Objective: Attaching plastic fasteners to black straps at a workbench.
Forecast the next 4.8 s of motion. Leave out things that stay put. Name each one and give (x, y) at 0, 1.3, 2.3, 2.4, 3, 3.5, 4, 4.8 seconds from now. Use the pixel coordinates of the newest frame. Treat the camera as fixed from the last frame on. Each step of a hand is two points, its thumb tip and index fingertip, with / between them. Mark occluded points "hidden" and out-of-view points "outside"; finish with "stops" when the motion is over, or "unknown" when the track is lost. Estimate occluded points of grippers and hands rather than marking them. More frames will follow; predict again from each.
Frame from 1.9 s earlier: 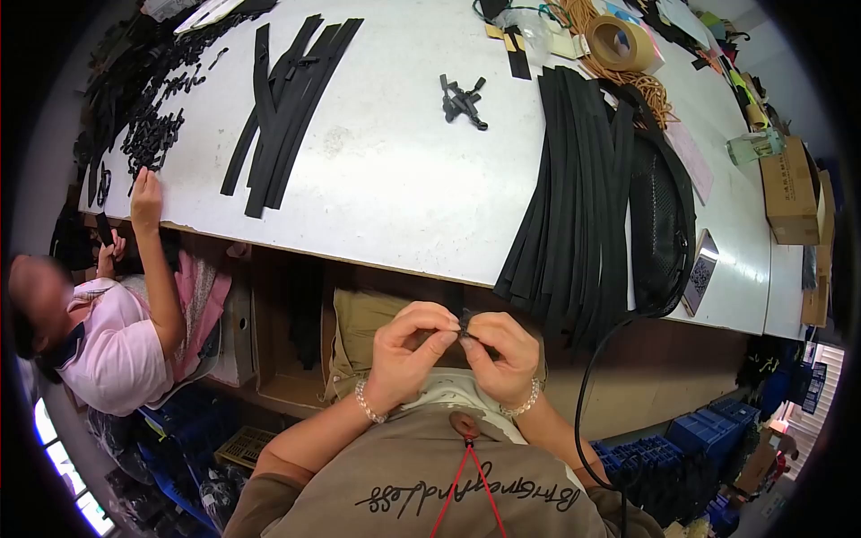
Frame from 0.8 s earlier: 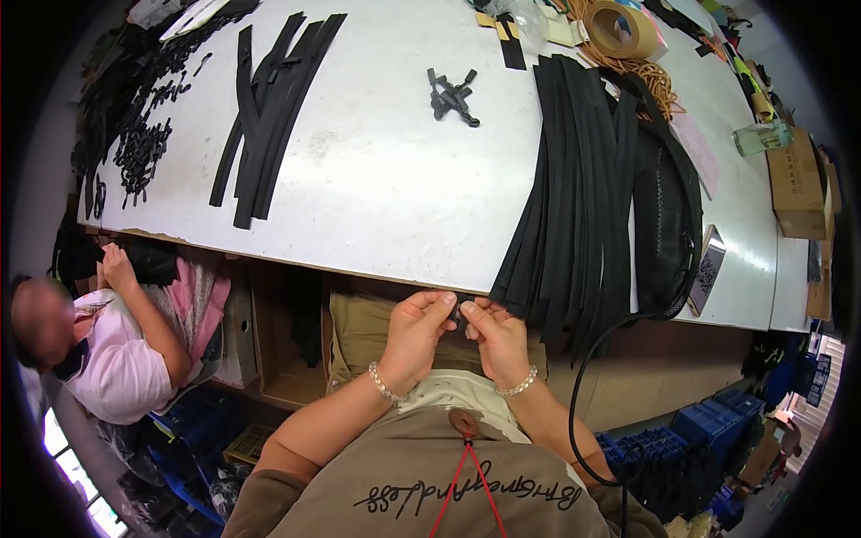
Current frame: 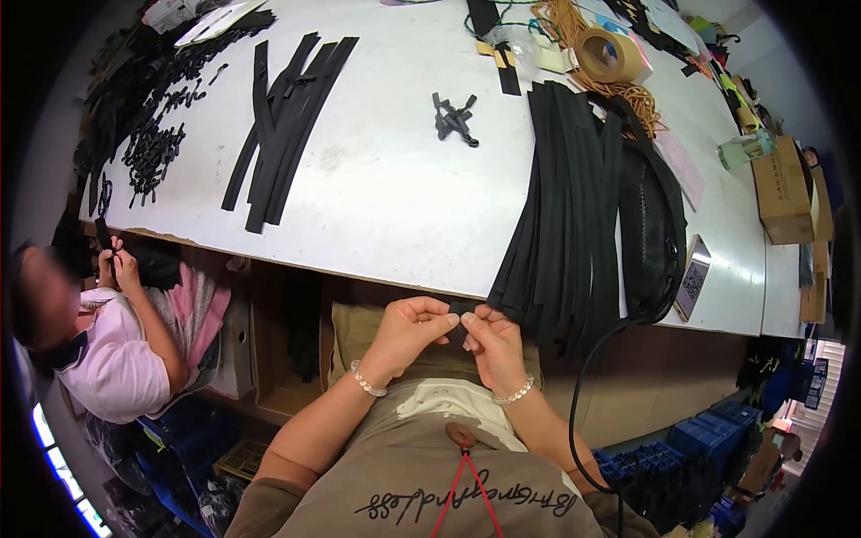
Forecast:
left hand: (453, 318)/(453, 316) (455, 362)/(460, 344) (458, 378)/(463, 365) (458, 378)/(463, 365) (453, 369)/(455, 354) (452, 323)/(452, 322) (453, 306)/(454, 308) (450, 355)/(451, 344)
right hand: (469, 318)/(473, 316) (468, 360)/(473, 352) (468, 375)/(471, 373) (468, 375)/(471, 373) (470, 365)/(473, 361) (464, 327)/(469, 334) (468, 314)/(467, 317) (466, 351)/(468, 347)

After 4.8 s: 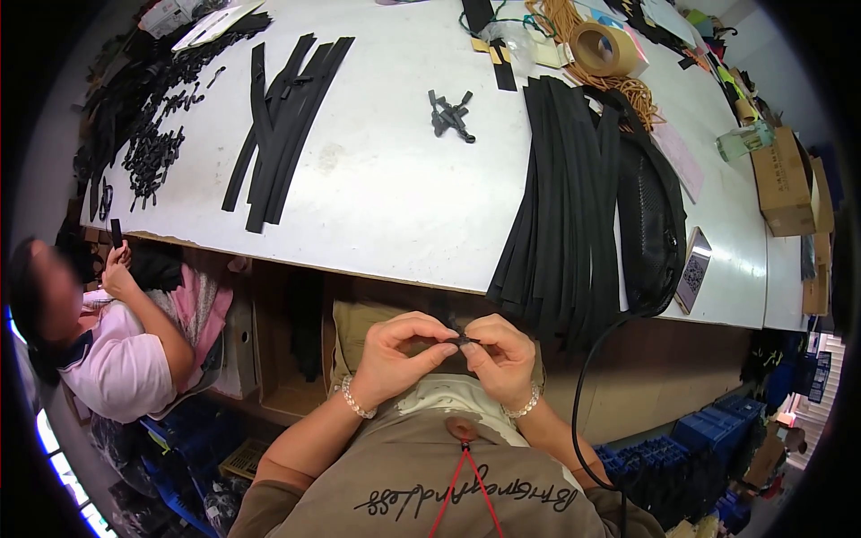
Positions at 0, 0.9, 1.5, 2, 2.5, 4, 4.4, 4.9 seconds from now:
left hand: (449, 351)/(450, 340) (457, 351)/(457, 349) (455, 355)/(451, 347) (457, 360)/(455, 351) (462, 365)/(458, 353) (447, 354)/(445, 340) (448, 368)/(447, 355) (447, 369)/(446, 360)
right hand: (466, 347)/(468, 342) (471, 351)/(472, 351) (468, 355)/(472, 352) (470, 357)/(474, 356) (474, 363)/(480, 361) (464, 351)/(466, 346) (464, 364)/(465, 357) (466, 365)/(468, 356)

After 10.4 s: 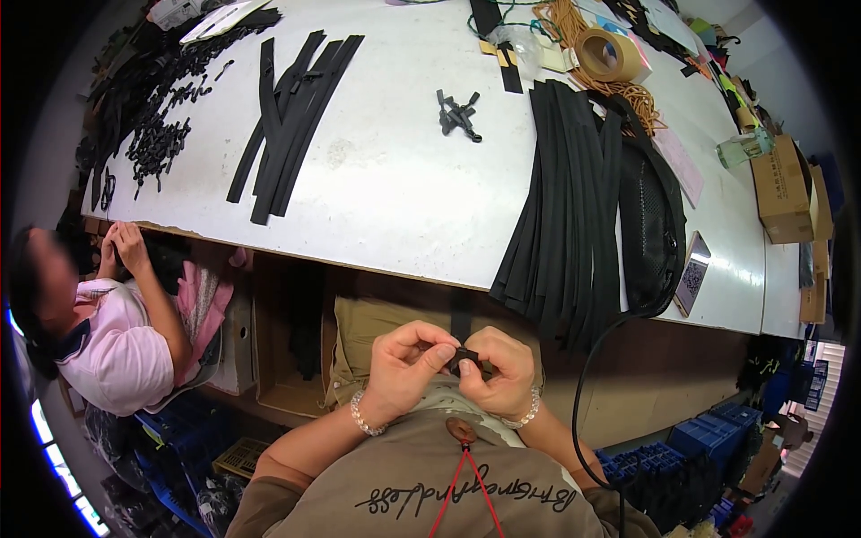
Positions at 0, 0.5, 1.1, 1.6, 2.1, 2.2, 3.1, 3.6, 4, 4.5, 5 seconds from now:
black strap: (461, 339) (458, 331) (452, 325) (453, 329) (465, 332) (466, 332) (455, 324) (458, 323) (460, 329) (458, 329) (461, 345)
right hand: (462, 362)/(469, 360) (452, 364)/(462, 359) (460, 348)/(465, 343) (462, 364)/(467, 357) (468, 369)/(473, 364) (468, 369)/(474, 365) (469, 351)/(475, 349) (472, 349)/(474, 342) (474, 349)/(475, 345) stops

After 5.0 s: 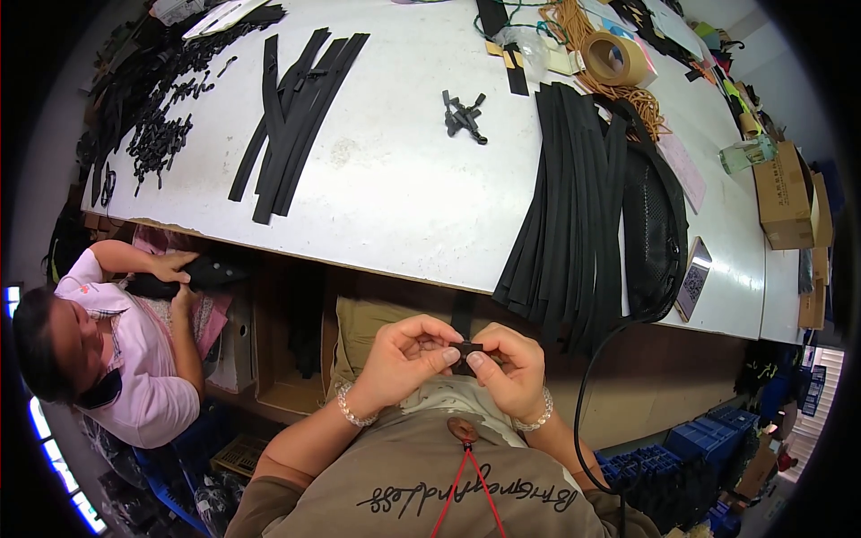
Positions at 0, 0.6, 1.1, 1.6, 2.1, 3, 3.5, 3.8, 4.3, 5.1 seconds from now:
black strap: (464, 348) (460, 353) (456, 345) (454, 331) (454, 329) (453, 329) (460, 326) (462, 329) stops
left hand: (453, 356)/(456, 342) (449, 345)/(451, 331) (453, 340)/(455, 324) (454, 312)/(454, 309) (454, 302)/(455, 302) (454, 301)/(455, 301) (453, 337)/(448, 331) (454, 341)/(450, 337) (457, 342)/(454, 329) (458, 347)/(455, 339)
right hand: (474, 358)/(475, 355) (478, 349)/(474, 350) (465, 344)/(467, 342) (469, 312)/(467, 310) (472, 308)/(472, 304) (471, 308)/(473, 306) (471, 335)/(472, 328) (472, 341)/(474, 334) (468, 342)/(475, 335) (467, 352)/(473, 344)

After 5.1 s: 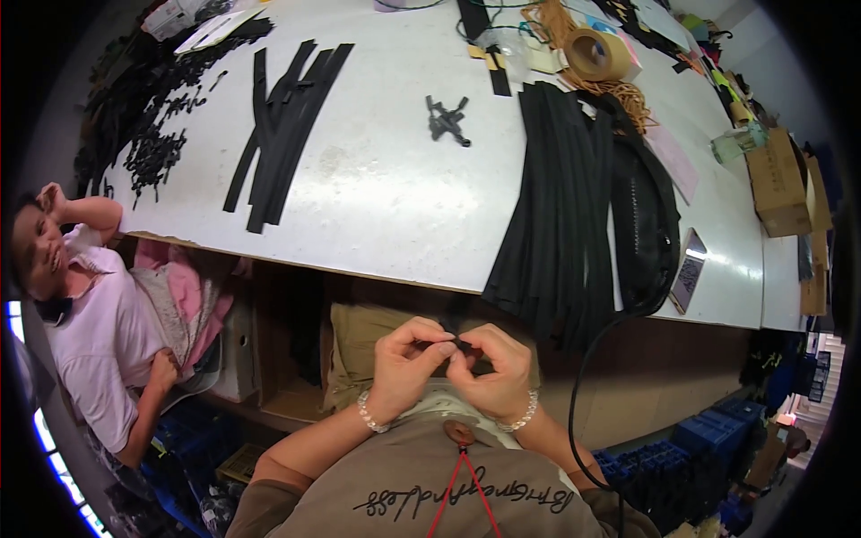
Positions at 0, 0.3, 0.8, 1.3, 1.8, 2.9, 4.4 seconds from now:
left hand: (448, 348)/(444, 340) (450, 347)/(446, 338) (453, 346)/(447, 339) (452, 340)/(448, 332) (440, 308)/(443, 303) (444, 312)/(448, 305) (448, 348)/(445, 341)
right hand: (456, 353)/(462, 344) (458, 348)/(465, 344) (458, 347)/(468, 349) (457, 338)/(470, 345) (458, 313)/(459, 314) (460, 314)/(459, 314) (458, 347)/(471, 353)

